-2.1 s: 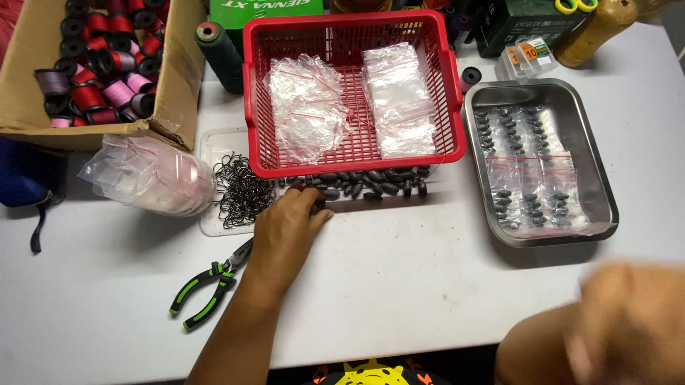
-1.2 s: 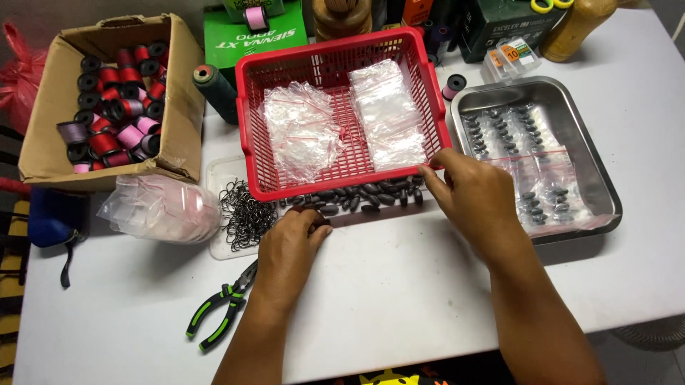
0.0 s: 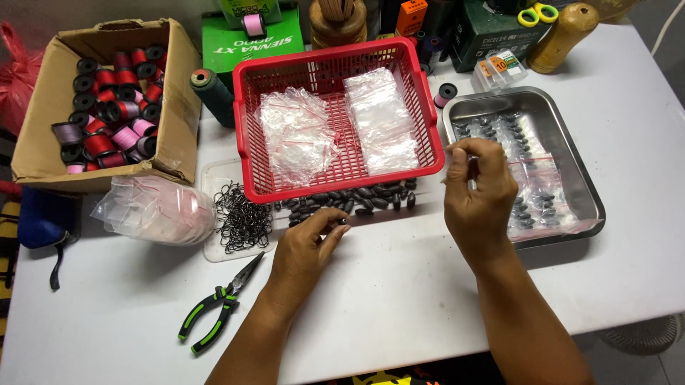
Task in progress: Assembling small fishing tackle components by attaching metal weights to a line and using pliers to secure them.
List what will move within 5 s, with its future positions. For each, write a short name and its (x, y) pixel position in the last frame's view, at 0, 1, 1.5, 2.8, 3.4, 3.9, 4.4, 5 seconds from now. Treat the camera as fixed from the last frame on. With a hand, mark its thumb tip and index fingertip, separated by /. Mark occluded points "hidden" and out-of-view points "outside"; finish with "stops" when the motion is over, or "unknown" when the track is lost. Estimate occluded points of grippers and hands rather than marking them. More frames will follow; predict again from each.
small dark oval fishing weight: (344, 221) (345, 223) (344, 222) (359, 237) (364, 240) (380, 252) (362, 237) (355, 230)
short thin piece of line: (469, 176) (398, 199) (363, 210) (317, 304) (318, 309) (319, 313) (337, 276) hidden
left hand: (346, 225)/(348, 216) (351, 225)/(350, 217) (346, 225)/(349, 215) (363, 245)/(361, 230) (366, 247)/(365, 238) (381, 258)/(380, 248) (363, 244)/(364, 233) (356, 237)/(358, 226)
right hand: (462, 150)/(457, 152) (372, 206)/(362, 205) (382, 209)/(370, 206) (320, 318)/(317, 313) (321, 324)/(321, 325) (320, 327)/(318, 329) (344, 295)/(340, 293) (363, 264)/(358, 263)

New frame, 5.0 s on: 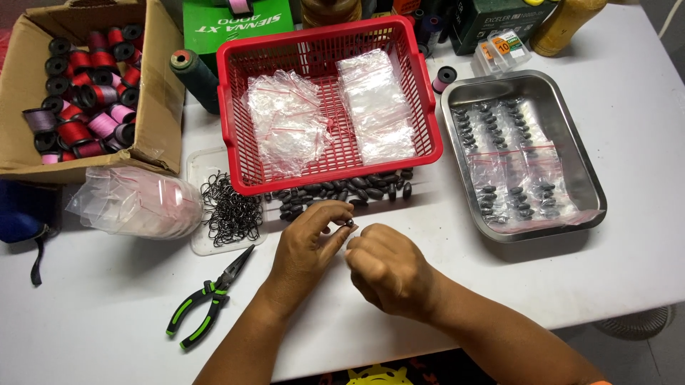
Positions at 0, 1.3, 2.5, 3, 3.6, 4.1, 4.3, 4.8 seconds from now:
short thin piece of line: hidden (355, 215) (365, 223) (367, 224) (371, 228) stops
right hand: (356, 261)/(351, 260) (364, 214)/(359, 213) (374, 187)/(364, 189) (373, 188)/(363, 180) (369, 190)/(356, 183) (367, 191)/(354, 189) stops

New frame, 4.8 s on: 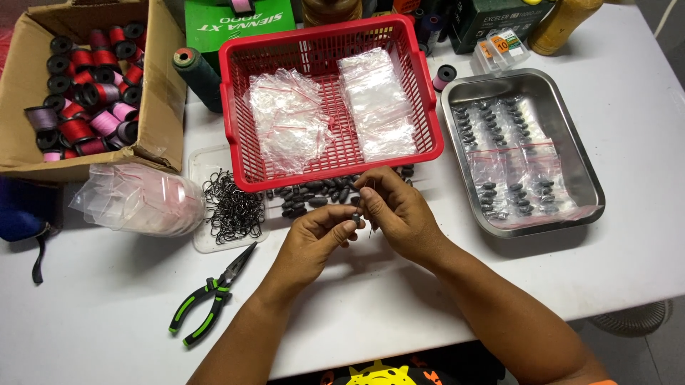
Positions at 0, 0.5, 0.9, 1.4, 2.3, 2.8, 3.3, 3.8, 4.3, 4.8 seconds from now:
right hand: (366, 190)/(354, 187) (367, 186)/(355, 190) (366, 187)/(355, 192) (356, 195)/(346, 201) (365, 190)/(356, 198) (365, 188)/(357, 200) (364, 192)/(355, 202) (364, 191)/(355, 203) (361, 195)/(352, 207) (358, 196)/(349, 199)

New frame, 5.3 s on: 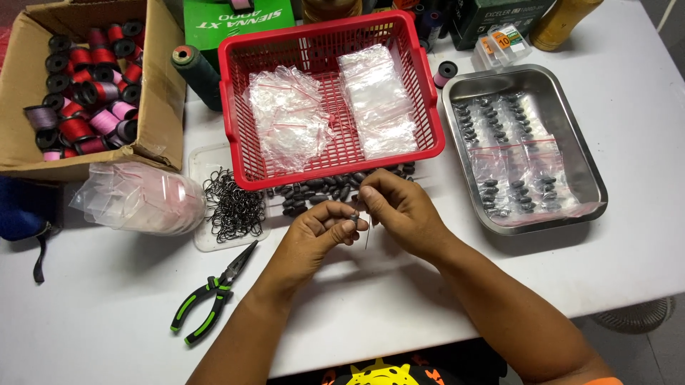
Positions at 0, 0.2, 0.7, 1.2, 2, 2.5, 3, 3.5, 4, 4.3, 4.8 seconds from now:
small dark oval fishing weight: (354, 218) (352, 218) (349, 216) (352, 215) (350, 211) (341, 210) (346, 210) (342, 217) (342, 217) (340, 216) (342, 207)
short thin piece of line: (368, 231) (368, 232) (362, 225) (366, 219) (359, 232) (378, 206) (371, 208) stops
left hand: (354, 220)/(357, 211) (355, 221)/(355, 211) (348, 216)/(352, 210) (347, 216)/(356, 209) (346, 214)/(351, 209) (342, 210)/(347, 203) (352, 215)/(348, 204) (348, 217)/(344, 208) (347, 217)/(343, 210) (345, 220)/(338, 212) (338, 212)/(338, 197)
right hand: (363, 190)/(354, 200) (359, 193)/(349, 203) (365, 186)/(356, 194) (364, 185)/(355, 193) (354, 195)/(348, 204) (391, 165)/(381, 176) (387, 168)/(376, 177) (385, 169)/(374, 179) (382, 171)/(372, 181) stops

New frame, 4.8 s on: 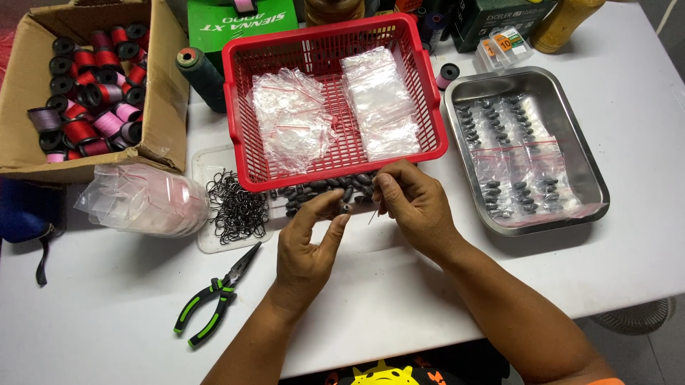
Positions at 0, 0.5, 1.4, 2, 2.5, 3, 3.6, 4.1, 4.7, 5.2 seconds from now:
small dark oval fishing weight: (346, 209) (344, 214) (349, 215) (354, 189) (351, 198) (352, 198) (355, 201) (363, 205) (363, 208) (364, 210)
short thin piece of line: (375, 215) (374, 215) (385, 206) (388, 192) (378, 190) (366, 202) (363, 201) (375, 204) (375, 212) (376, 220)
left hand: (342, 213)/(342, 199) (351, 216)/(349, 204) (355, 215)/(353, 209) (357, 191)/(350, 181) (356, 199)/(352, 191) (355, 200)/(351, 191) (359, 202)/(355, 194) (369, 211)/(366, 198) (371, 214)/(365, 204) (372, 218)/(365, 211)
right hand: (383, 176)/(373, 184) (382, 175)/(373, 184) (391, 171)/(379, 174) (400, 175)/(391, 171) (397, 192)/(385, 185) (389, 208)/(376, 205) (383, 206)/(367, 203) (382, 191)/(372, 187) (378, 190)/(369, 193) (382, 182)/(370, 190)

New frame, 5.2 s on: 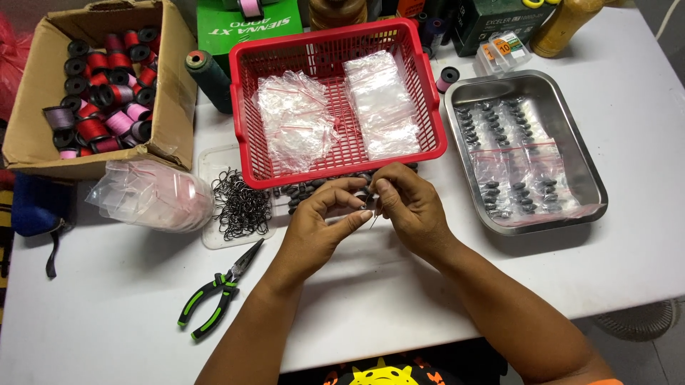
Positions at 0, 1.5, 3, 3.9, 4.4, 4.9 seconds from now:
short thin piece of line: (376, 217) (375, 219) (362, 219) (372, 223) (375, 220) (353, 224)
left hand: (372, 215)/(365, 208) (371, 217)/(365, 210) (368, 212)/(372, 209) (367, 208)/(364, 204) (368, 210)/(365, 205) (363, 202)/(366, 199)
right hand: (382, 180)/(370, 188) (379, 182)/(369, 192) (371, 190)/(364, 203) (367, 184)/(363, 194) (381, 174)/(375, 189) (363, 189)/(360, 201)

